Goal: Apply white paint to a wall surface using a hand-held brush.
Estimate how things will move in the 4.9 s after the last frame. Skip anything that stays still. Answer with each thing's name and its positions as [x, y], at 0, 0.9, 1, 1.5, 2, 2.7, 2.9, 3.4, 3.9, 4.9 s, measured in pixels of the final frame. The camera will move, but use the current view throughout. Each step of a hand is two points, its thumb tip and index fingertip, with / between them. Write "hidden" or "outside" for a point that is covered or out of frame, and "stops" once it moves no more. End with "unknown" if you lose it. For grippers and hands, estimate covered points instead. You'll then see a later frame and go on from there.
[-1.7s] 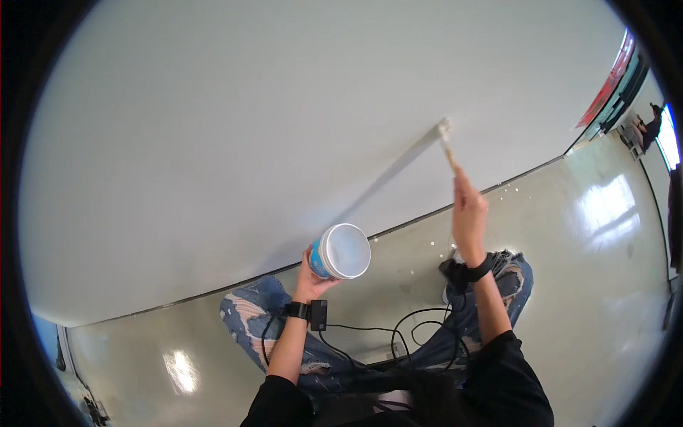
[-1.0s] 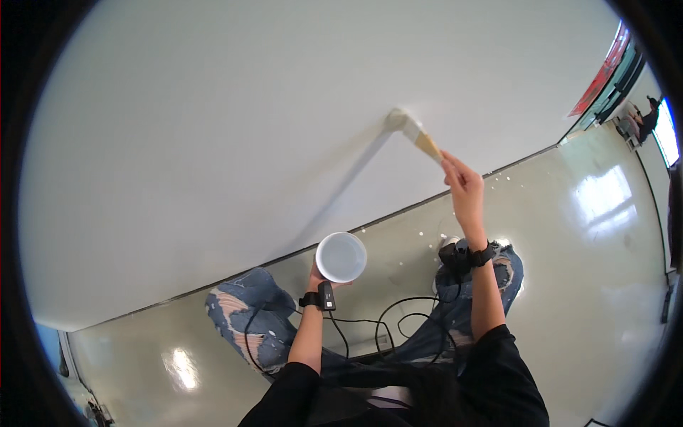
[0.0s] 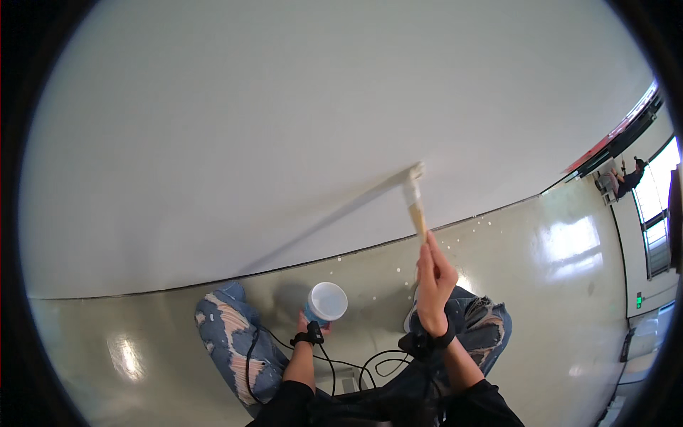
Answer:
flat wooden paintbrush: [416, 207] [399, 211] [399, 211] [474, 204] [445, 197] [431, 205] [497, 197] [481, 192] [365, 218] [501, 203]
small white paint tub with blue label: [326, 304] [324, 277] [324, 276] [334, 282] [330, 287] [339, 295] stops
left hand: [301, 305]/[319, 308] [344, 292]/[346, 273] [334, 291]/[340, 277] [326, 300]/[322, 289] [324, 307]/[316, 296] [251, 231]/[252, 223] [199, 238]/[203, 230] [196, 247]/[199, 239] [192, 243]/[194, 235] [183, 251]/[187, 241]
right hand: [428, 247]/[432, 229] [417, 254]/[421, 231] [419, 252]/[421, 229] [478, 241]/[483, 227] [452, 226]/[455, 214] [444, 234]/[449, 217] [491, 225]/[498, 213] [474, 217]/[478, 207] [401, 247]/[402, 233] [502, 230]/[504, 223]

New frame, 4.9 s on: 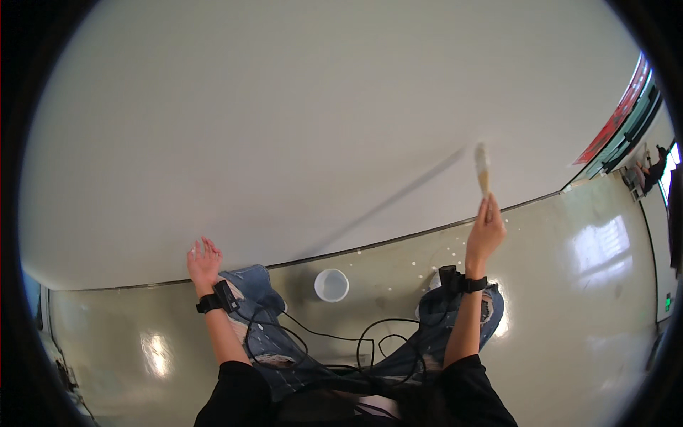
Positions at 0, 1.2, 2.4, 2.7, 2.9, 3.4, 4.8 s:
flat wooden paintbrush: [483, 175] [457, 171] [319, 152] [380, 144] [457, 147] [427, 109] [369, 135]
right hand: [489, 203]/[492, 197] [468, 196]/[472, 190] [353, 182]/[354, 169] [407, 172]/[410, 163] [474, 175]/[477, 172] [445, 161]/[439, 146] [381, 172]/[367, 189]

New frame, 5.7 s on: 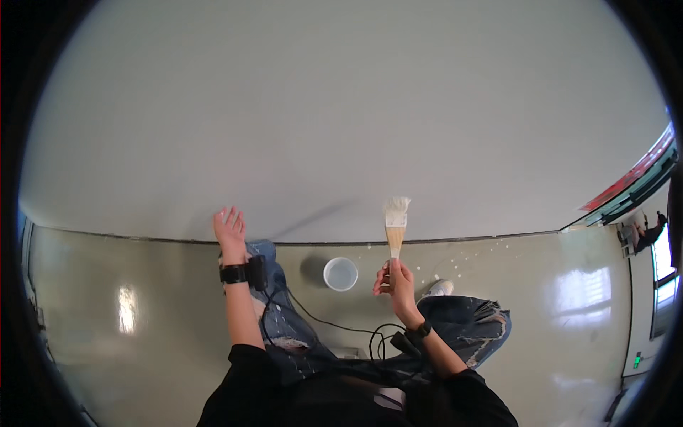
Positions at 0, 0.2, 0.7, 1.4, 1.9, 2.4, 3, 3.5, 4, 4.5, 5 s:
flat wooden paintbrush: [396, 231] [437, 165] [461, 130] [427, 211] [505, 122] [421, 208] [503, 123] [422, 197] [384, 203] [438, 155] [392, 220]
left hand: [218, 212]/[225, 207] [229, 192]/[237, 188] [218, 181]/[231, 183] [216, 183]/[229, 184] [217, 180]/[228, 181] [220, 179]/[230, 181] [217, 176]/[232, 180] [215, 171]/[246, 171] [213, 170]/[242, 168] stops
right hand: [395, 259]/[384, 269] [441, 208]/[434, 189] [450, 178]/[470, 144] [426, 249]/[437, 221] [487, 168]/[509, 137] [418, 234]/[428, 213] [483, 170]/[502, 140] [417, 229]/[427, 203] [399, 239]/[400, 213] [431, 197]/[446, 167] [400, 240]/[403, 224]

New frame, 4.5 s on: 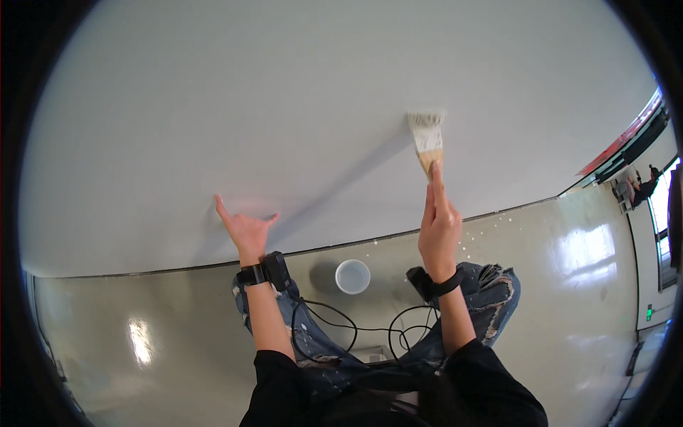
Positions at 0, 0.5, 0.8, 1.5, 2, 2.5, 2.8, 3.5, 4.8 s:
flat wooden paintbrush: [430, 152] [396, 217] [426, 144] [370, 213] [363, 112] [347, 202] [348, 237] [321, 205] [360, 236]
right hand: [430, 192]/[440, 163] [405, 234]/[406, 218] [428, 195]/[433, 165] [376, 238]/[376, 217] [373, 177]/[381, 132] [358, 238]/[359, 210] [360, 256]/[357, 240] [333, 243]/[332, 213] [368, 253]/[371, 235]

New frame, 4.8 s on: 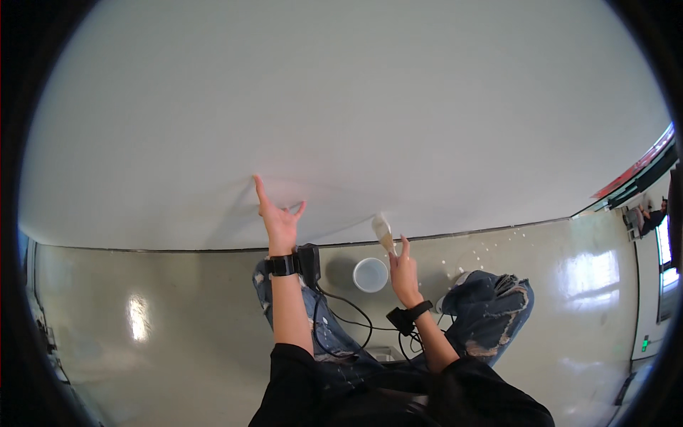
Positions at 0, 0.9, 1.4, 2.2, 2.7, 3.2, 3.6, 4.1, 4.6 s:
flat wooden paintbrush: [385, 236] [415, 204] [438, 193] [464, 173] [401, 236] [495, 178] [474, 188] [440, 224] [517, 194]
left hand: [258, 180]/[269, 179] [257, 181]/[269, 180] [258, 183]/[268, 182] [250, 181]/[262, 187] [264, 185]/[270, 189] [270, 184]/[256, 192] [271, 183]/[264, 188] [275, 186]/[266, 188] [275, 188]/[256, 197]
right hand: [392, 253]/[397, 236] [421, 242]/[427, 220] [460, 239]/[461, 214] [451, 220]/[466, 192] [422, 258]/[415, 243] [489, 211]/[504, 190] [464, 222]/[477, 197] [442, 243]/[444, 230] [505, 222]/[515, 207]

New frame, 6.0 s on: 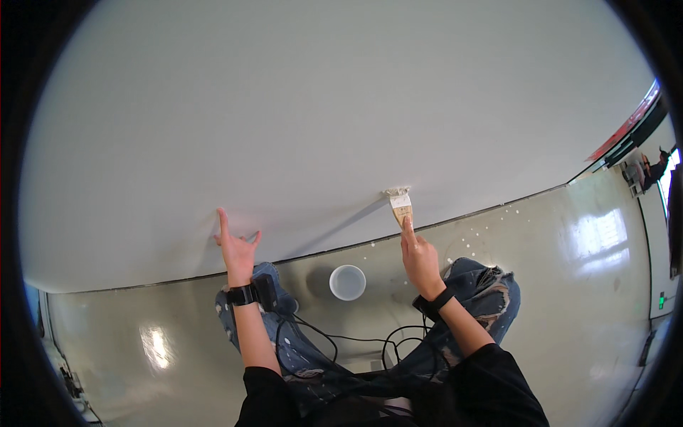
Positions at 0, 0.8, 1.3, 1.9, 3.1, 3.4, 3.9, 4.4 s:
flat wooden paintbrush: [402, 209] [359, 239] [410, 175] [362, 234] [419, 235] [479, 163] [462, 163] [400, 236]
right hand: [402, 238]/[409, 216] [382, 266]/[377, 244] [415, 217]/[421, 186] [392, 261]/[389, 238] [427, 249]/[429, 232] [485, 209]/[491, 187] [469, 210]/[473, 177] [419, 249]/[413, 238]

